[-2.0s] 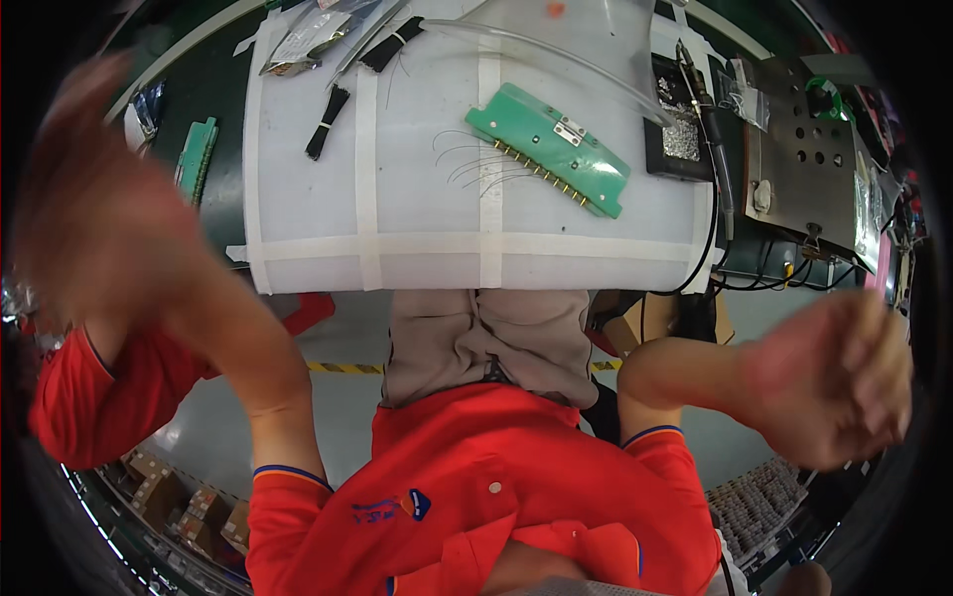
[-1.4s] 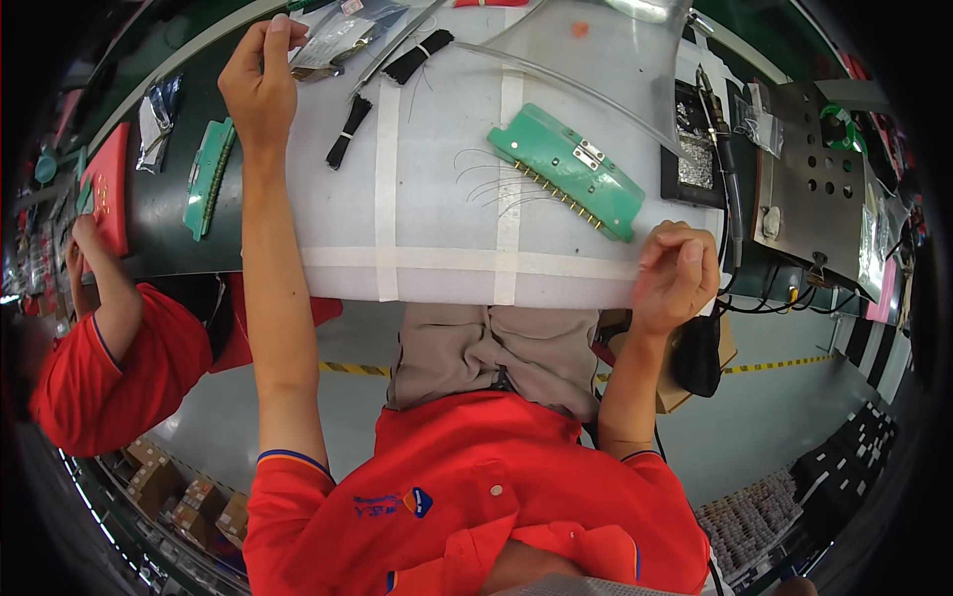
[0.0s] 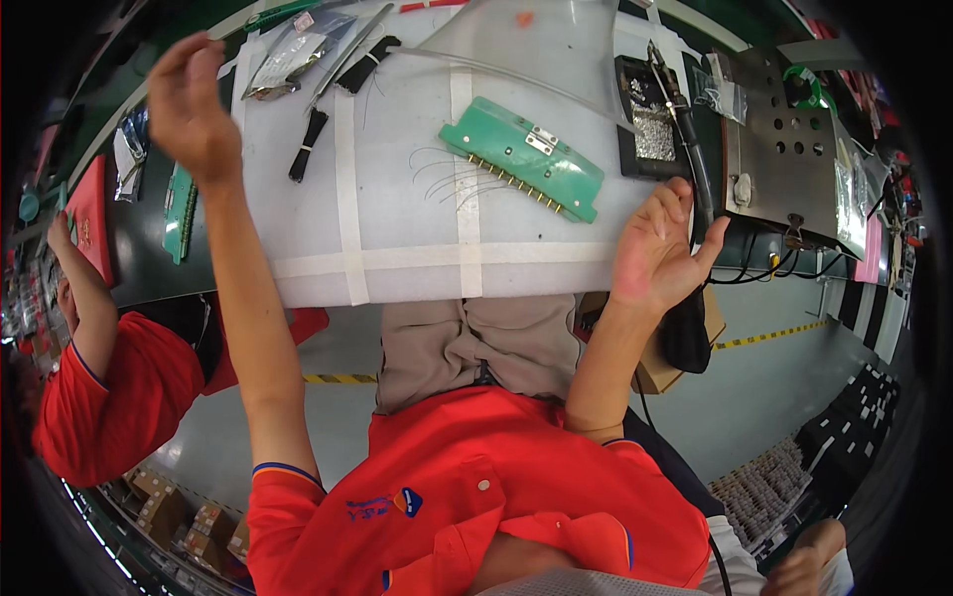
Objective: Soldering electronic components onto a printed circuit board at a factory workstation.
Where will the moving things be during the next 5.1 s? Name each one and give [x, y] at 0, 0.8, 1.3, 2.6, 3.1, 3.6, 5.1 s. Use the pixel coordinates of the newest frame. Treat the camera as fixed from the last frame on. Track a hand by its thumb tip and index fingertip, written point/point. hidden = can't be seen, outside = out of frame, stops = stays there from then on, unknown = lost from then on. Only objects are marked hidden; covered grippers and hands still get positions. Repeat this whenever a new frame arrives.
green circuit board clamp fixture: [524, 158] [524, 158] [524, 158] [524, 158] [524, 158] [511, 159] [453, 138]
soldering iron with solder feed tube: [686, 130] [686, 130] [686, 130] [686, 130] [709, 157] [696, 204] [602, 210]
bundle of black wires: [307, 145] [307, 145] [307, 145] [307, 145] [307, 145] [307, 145] [393, 172]
right hand: [727, 221]/[690, 183] [686, 219]/[668, 180] [692, 218]/[678, 179] [730, 224]/[696, 179] [731, 268]/[718, 215] [729, 246]/[711, 199] [619, 229]/[626, 195]

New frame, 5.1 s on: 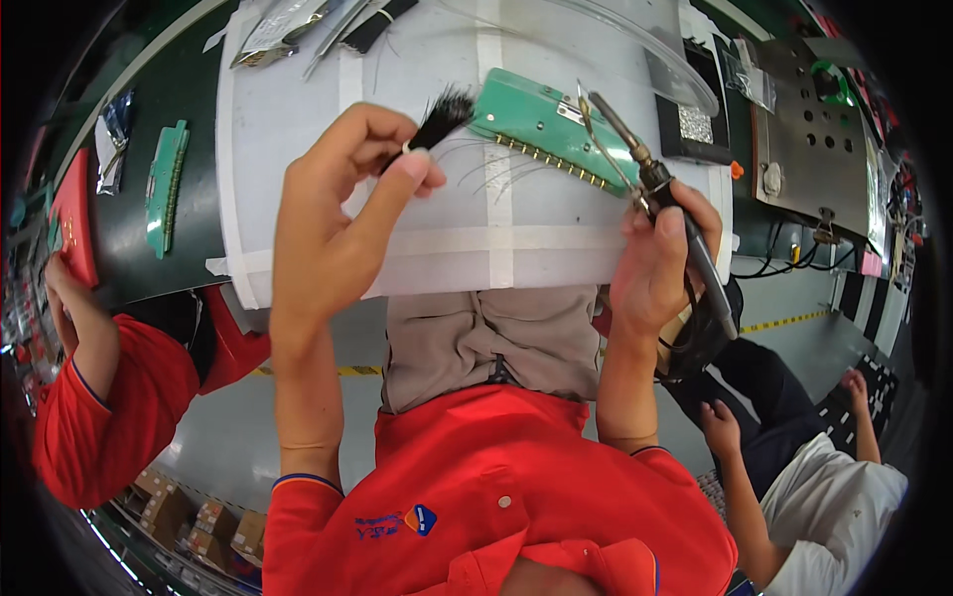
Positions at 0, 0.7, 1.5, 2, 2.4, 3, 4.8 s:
soldering iron with solder feed tube: [664, 194] [661, 202] [615, 154] [615, 145] [608, 145] [649, 173] [664, 192]
bundle of black wires: [424, 134] [389, 96] [551, 266] [676, 261] [642, 233] [697, 229] hidden
left hand: [412, 157]/[403, 145] [343, 124]/[345, 118] [493, 193]/[497, 194] [507, 206]/[508, 204] [515, 189]/[508, 187] [477, 167]/[460, 166] unknown
right hand: [672, 217]/[677, 180] [641, 203]/[643, 171] [582, 181]/[618, 126] [548, 188]/[606, 113] [542, 184]/[598, 114] [619, 181]/[636, 151] [644, 200]/[663, 200]

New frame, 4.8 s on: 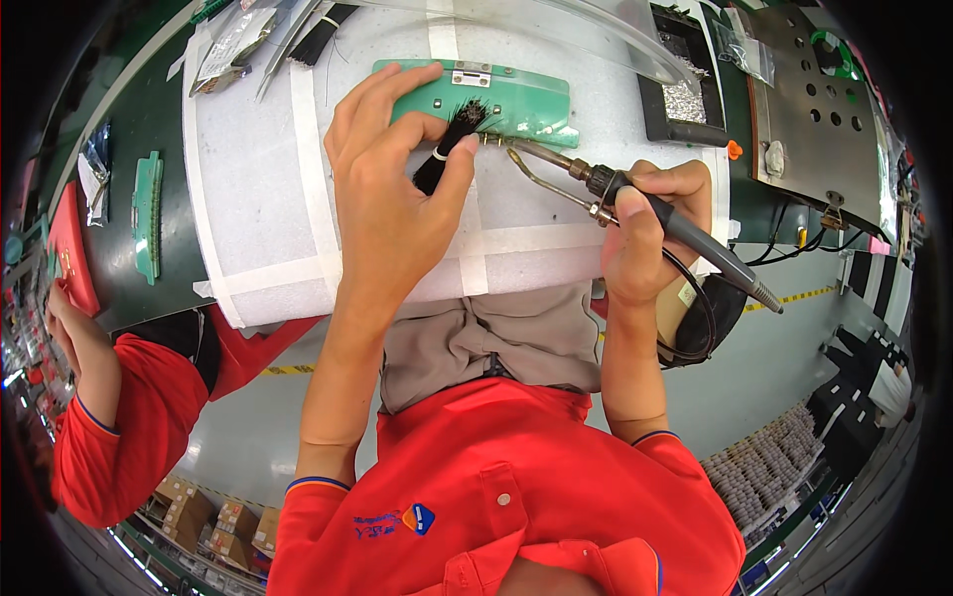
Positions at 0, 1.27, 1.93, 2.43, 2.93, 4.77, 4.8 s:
bundle of black wires: hidden [439, 177] [452, 149] [452, 148] [452, 148] [465, 150] [467, 150]
right hand: [627, 193]/[649, 191] [659, 198]/[674, 190] [647, 201]/[665, 201] [636, 197]/[659, 200] [644, 201]/[664, 201] [657, 200]/[671, 206] [657, 203]/[672, 207]

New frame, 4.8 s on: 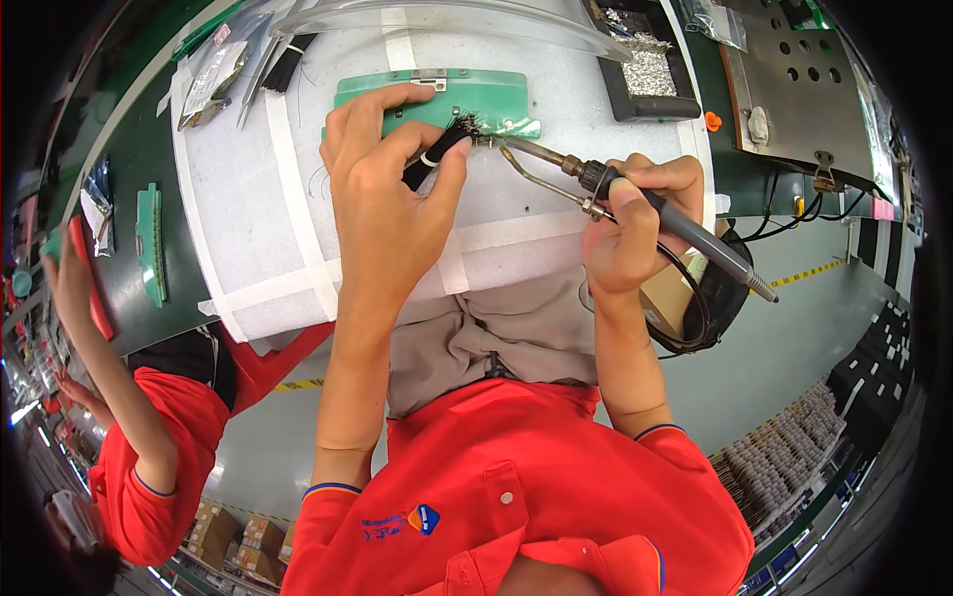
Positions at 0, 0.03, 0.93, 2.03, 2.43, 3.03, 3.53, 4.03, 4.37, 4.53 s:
green circuit board clamp fixture: [436, 104] [438, 104] [383, 99] [437, 107] [299, 164] [122, 185] [108, 192] stops
soldering iron with solder feed tube: [618, 189] [619, 190] [630, 177] [656, 165] [653, 159] [657, 162] stops
bundle of black wires: [435, 153] [436, 153] hidden [281, 100] stops
green circuit board clamp fixture: hidden hidden hidden [162, 219] [162, 219] [162, 219] [162, 219] [154, 206] [382, 155] [437, 143]
left hand: [456, 150]/[441, 145] [457, 149]/[441, 143] [310, 126]/[287, 109] [362, 137]/[331, 163] [239, 226]/[217, 240] [118, 232]/[117, 240] [157, 222]/[133, 216] [175, 228]/[140, 221] [365, 201]/[343, 132] [435, 173]/[432, 98]
right hand: [629, 179]/[645, 183] [629, 182]/[646, 184] [605, 153]/[624, 150] [656, 151]/[667, 156] [677, 161]/[678, 164] [680, 161]/[675, 166] [674, 166]/[675, 160] [679, 162]/[676, 161] [681, 164]/[679, 165] [683, 167]/[682, 169]

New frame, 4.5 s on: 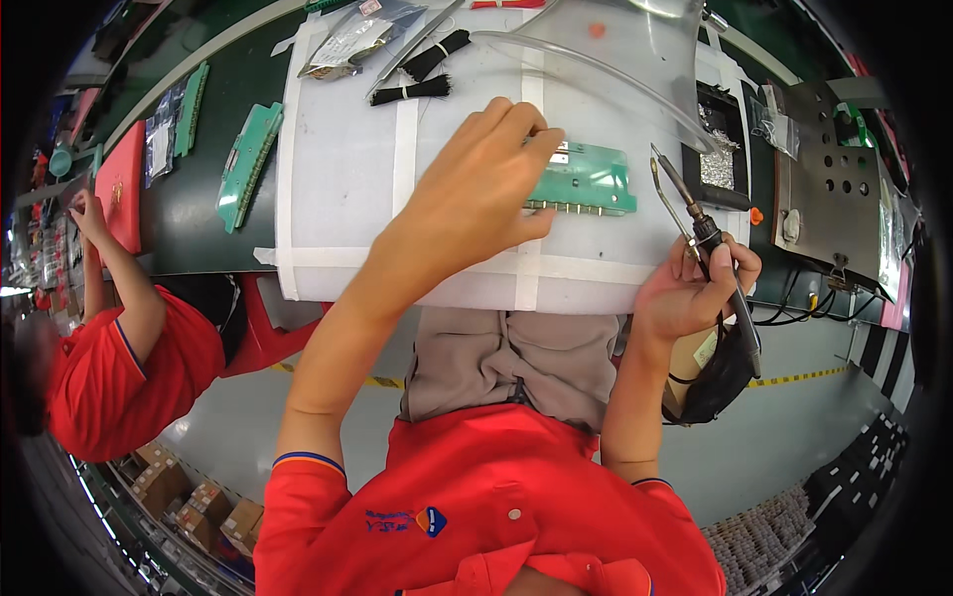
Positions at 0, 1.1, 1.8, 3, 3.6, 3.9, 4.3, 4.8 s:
soldering iron with solder feed tube: [712, 243] [682, 227] [630, 187] [611, 189] [646, 228] [627, 241] [621, 234] [621, 236]
bundle of black wires: [410, 91] [480, 178] [544, 203] [520, 196] [474, 181] [478, 178] stops
green circuit board clamp fixture: [548, 177] [565, 164] [565, 164] [565, 164] [578, 165] stops
left hand: [536, 201]/[554, 138] [475, 186]/[474, 166] [538, 222]/[544, 205] [543, 207]/[539, 210] [498, 174]/[490, 179] stops
right hand: [730, 249]/[728, 250] [695, 232]/[696, 212] [573, 222]/[621, 167] [564, 224]/[598, 167] [642, 222]/[657, 214] [621, 230]/[640, 231] [615, 224]/[635, 228] [613, 229]/[635, 229]

